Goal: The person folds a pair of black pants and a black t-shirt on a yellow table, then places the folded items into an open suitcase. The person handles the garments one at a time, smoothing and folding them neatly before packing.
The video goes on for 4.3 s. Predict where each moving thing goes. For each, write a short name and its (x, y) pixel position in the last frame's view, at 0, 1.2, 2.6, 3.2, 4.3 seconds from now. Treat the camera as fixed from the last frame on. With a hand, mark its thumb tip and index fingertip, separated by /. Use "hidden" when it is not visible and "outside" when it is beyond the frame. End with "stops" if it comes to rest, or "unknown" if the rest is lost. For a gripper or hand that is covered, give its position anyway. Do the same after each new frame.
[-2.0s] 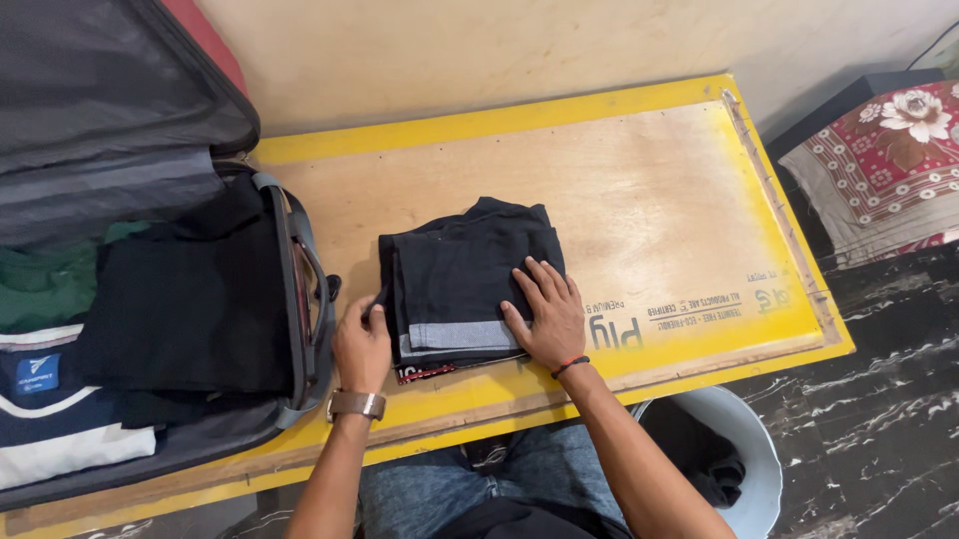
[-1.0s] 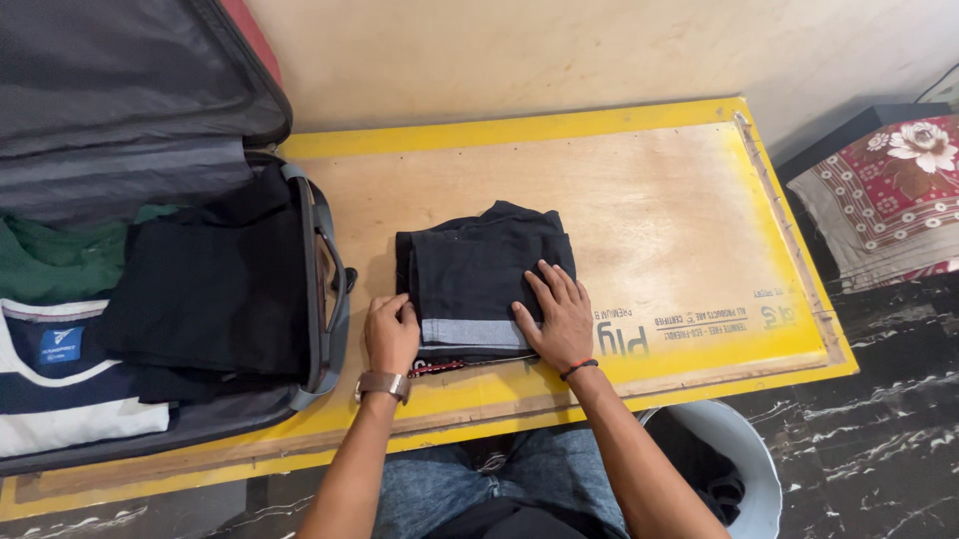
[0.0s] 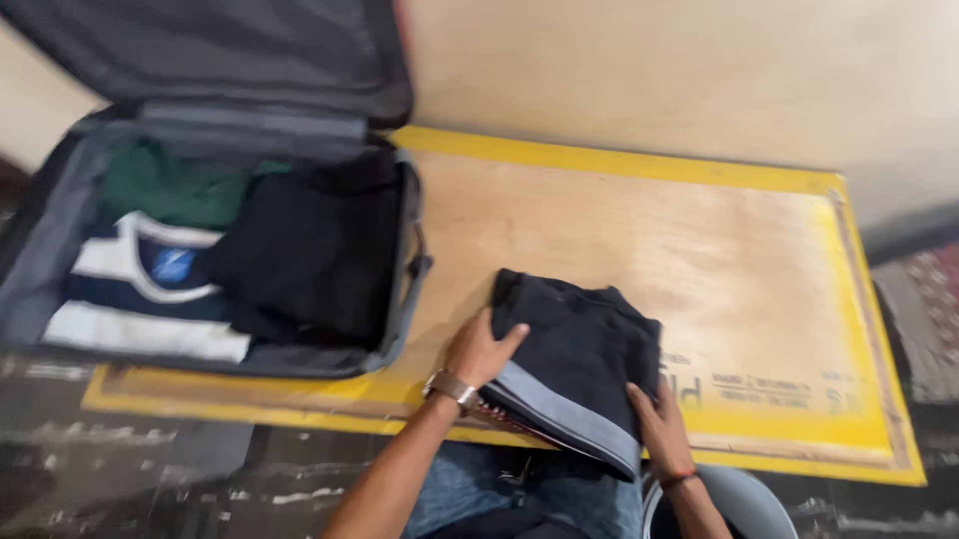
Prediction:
folded black pants stack with grey band: (569, 367) (322, 270) (317, 273) (310, 284) (318, 268)
left hand: (526, 327)/(493, 314) (239, 253)/(209, 249) (350, 252)/(345, 201) (383, 231)/(374, 190) (238, 205)/(227, 210)
right hand: (631, 387)/(635, 372) (382, 275)/(375, 226) (346, 337)/(369, 243) (345, 303)/(366, 249) (331, 309)/(336, 295)

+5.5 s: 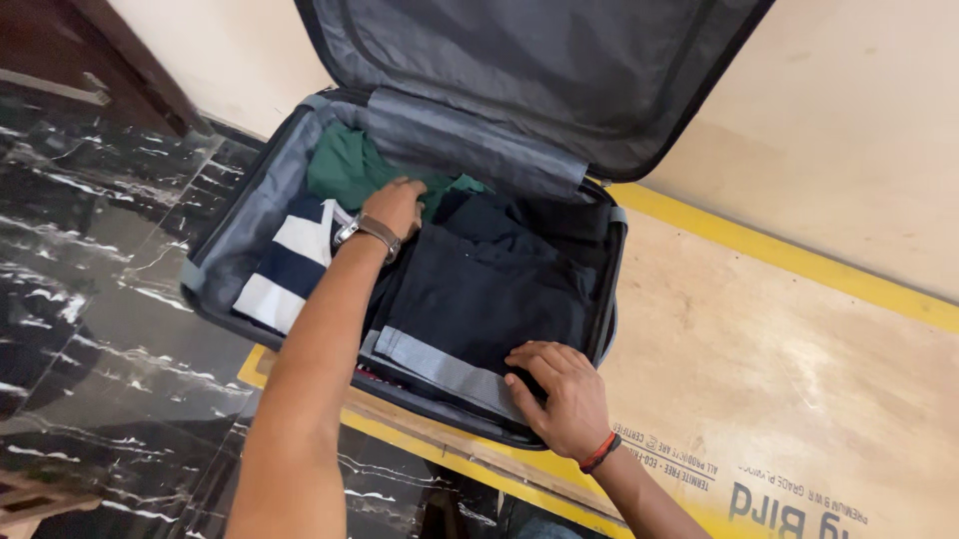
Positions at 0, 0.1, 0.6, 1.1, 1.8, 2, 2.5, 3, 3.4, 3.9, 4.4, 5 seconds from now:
folded black pants stack with grey band: (477, 317) (477, 316) (476, 305) (450, 289) (382, 291) stops
left hand: (414, 202)/(420, 189) (421, 198)/(423, 194) (429, 187)/(424, 185) (483, 271)/(451, 227) (596, 342)/(576, 291) (592, 342)/(577, 306) (721, 464)/(725, 414) (764, 486)/(759, 443) (760, 480)/(753, 439) outside outside outside
right hand: (511, 378)/(513, 362) (512, 379)/(514, 364) (517, 375)/(520, 365) (513, 386)/(515, 381) outside/(771, 516) outside outside outside outside outside outside outside

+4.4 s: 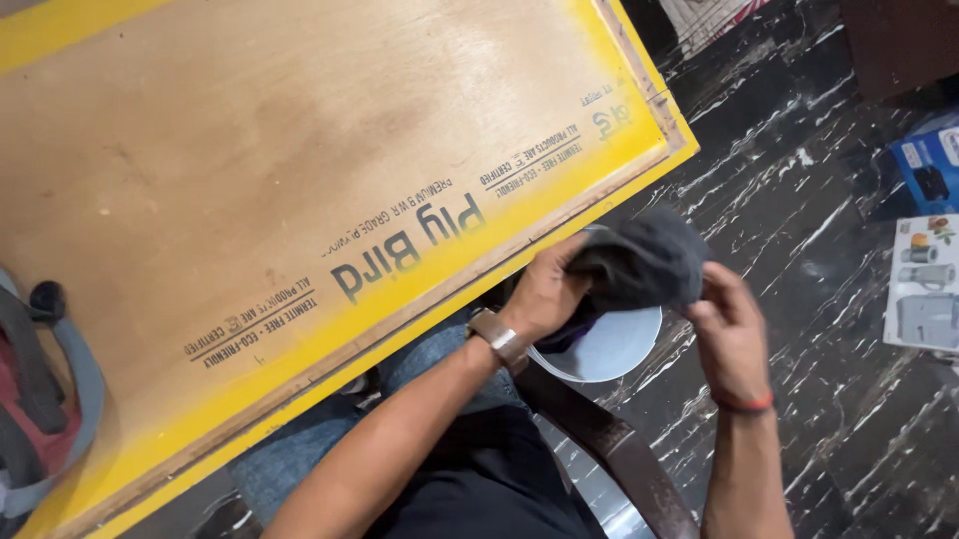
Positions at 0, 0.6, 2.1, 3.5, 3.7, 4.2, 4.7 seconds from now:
black t-shirt: (637, 262) (563, 267) (258, 186) (182, 165) outside (281, 239) (292, 249)
left hand: (588, 277)/(610, 231) (521, 266)/(532, 252) (144, 274)/(145, 265) (54, 230)/(38, 154) outside (230, 394)/(193, 332) (204, 405)/(205, 373)
right hand: (689, 302)/(692, 258) (635, 318)/(617, 311) (444, 218)/(444, 196) (480, 66)/(471, 30) outside (502, 300)/(461, 237) (547, 269)/(541, 227)

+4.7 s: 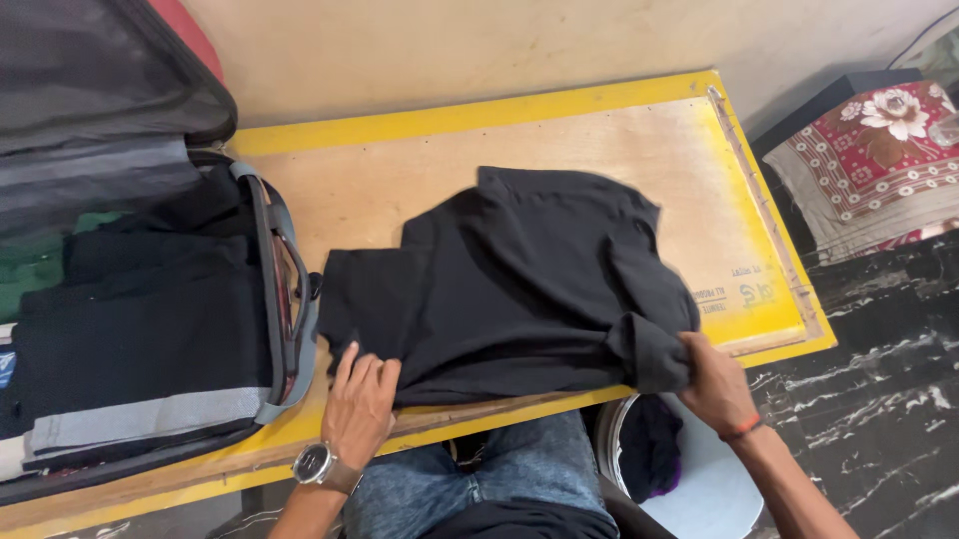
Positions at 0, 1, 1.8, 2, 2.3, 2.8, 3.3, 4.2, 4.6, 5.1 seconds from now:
black t-shirt: (509, 292) (535, 176) (499, 182) (489, 177) (496, 202) (506, 217) (509, 228) (510, 232) (515, 251) (519, 261)
left hand: (381, 393)/(395, 368) (324, 123)/(350, 83) (351, 283)/(355, 255) (337, 272)/(338, 251) (351, 323)/(358, 292) (369, 356)/(368, 335) (363, 391)/(366, 352) (357, 377)/(332, 353) (361, 412)/(351, 388) (352, 433)/(322, 406)
right hand: (673, 372)/(677, 334) (802, 86)/(805, 77) (654, 249)/(644, 229) (720, 194)/(705, 183) (752, 254)/(746, 234) (701, 305)/(724, 292) (751, 309)/(746, 301) (761, 322)/(737, 313) (773, 380)/(755, 375) (730, 440)/(729, 460)

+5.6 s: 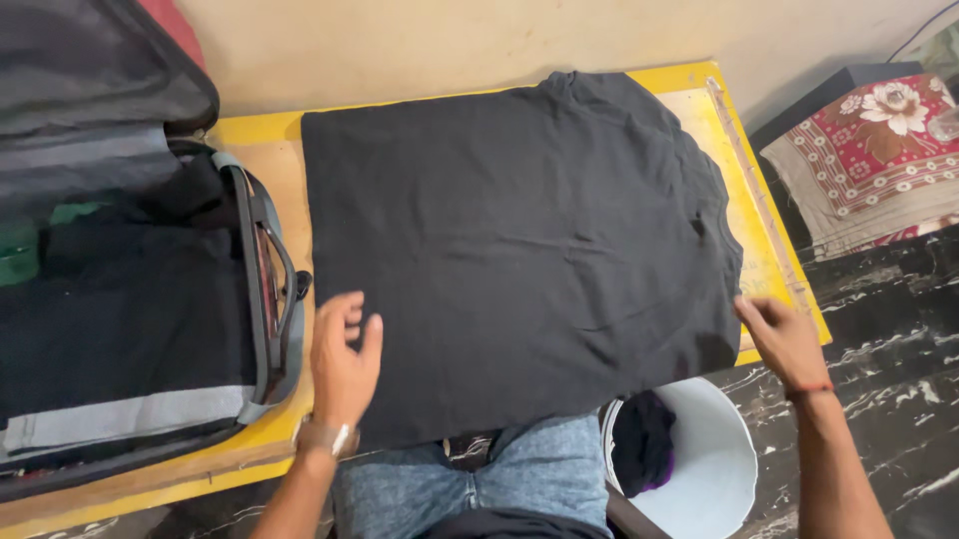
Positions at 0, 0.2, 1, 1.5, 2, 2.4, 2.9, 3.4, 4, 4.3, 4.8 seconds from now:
black t-shirt: (517, 258) (517, 258) (490, 237) (489, 232) (502, 224) (504, 246) (503, 244) (509, 246) (515, 237) (520, 238) (495, 240)
left hand: (376, 320)/(360, 297) (342, 201)/(334, 195) (331, 127)/(321, 121) (300, 134)/(296, 110) (458, 276)/(427, 243) (448, 306)/(422, 269) (442, 303)/(416, 268) (443, 308)/(418, 272) (417, 330)/(381, 296) (454, 339)/(419, 300) (665, 262)/(658, 218)
right hand: (738, 302)/(742, 307) (690, 211)/(689, 214) (620, 79)/(631, 78) (611, 82)/(631, 66) (528, 279)/(534, 238) (667, 270)/(688, 238) (705, 324)/(729, 325) (737, 328)/(747, 338) (678, 274)/(698, 249) (704, 269)/(713, 252) (702, 264)/(707, 251)

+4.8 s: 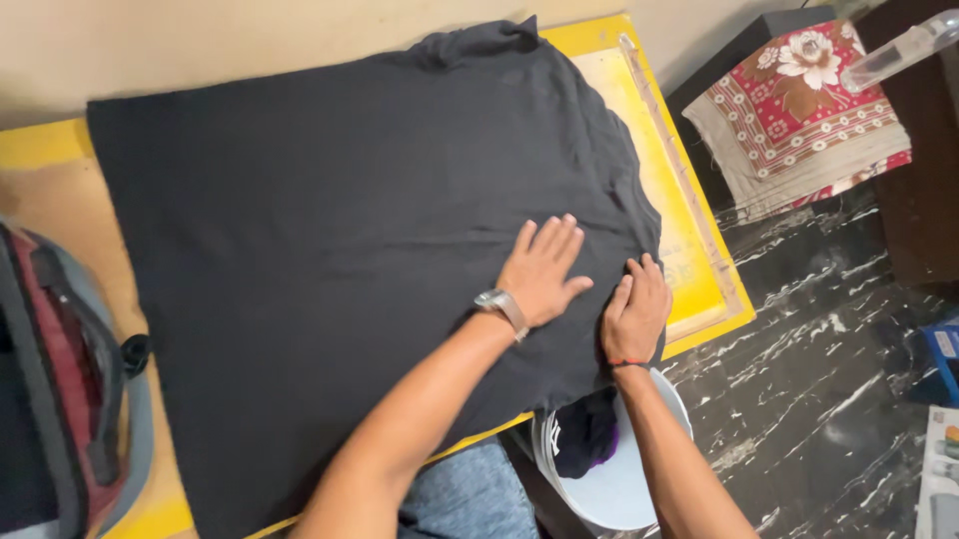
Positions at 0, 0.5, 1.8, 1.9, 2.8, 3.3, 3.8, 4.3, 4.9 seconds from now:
black t-shirt: (382, 269) (383, 263) (402, 262) (401, 264) (415, 258) (406, 263) (411, 276) (397, 278) (389, 272)
left hand: (586, 280)/(577, 227) (495, 162)/(470, 121) (305, 123)/(263, 87) (347, 156)/(314, 116) (269, 323)/(213, 286) (543, 345)/(517, 283) (359, 375)/(302, 320) (293, 396)/(228, 346) (290, 391)/(227, 342)
right hand: (627, 279)/(633, 262) (619, 282)/(633, 264) (620, 281)/(639, 262) (619, 282)/(637, 262) (622, 280)/(640, 261) (623, 278)/(641, 260) (624, 280)/(640, 261) (623, 270)/(638, 254) (588, 287)/(624, 252)

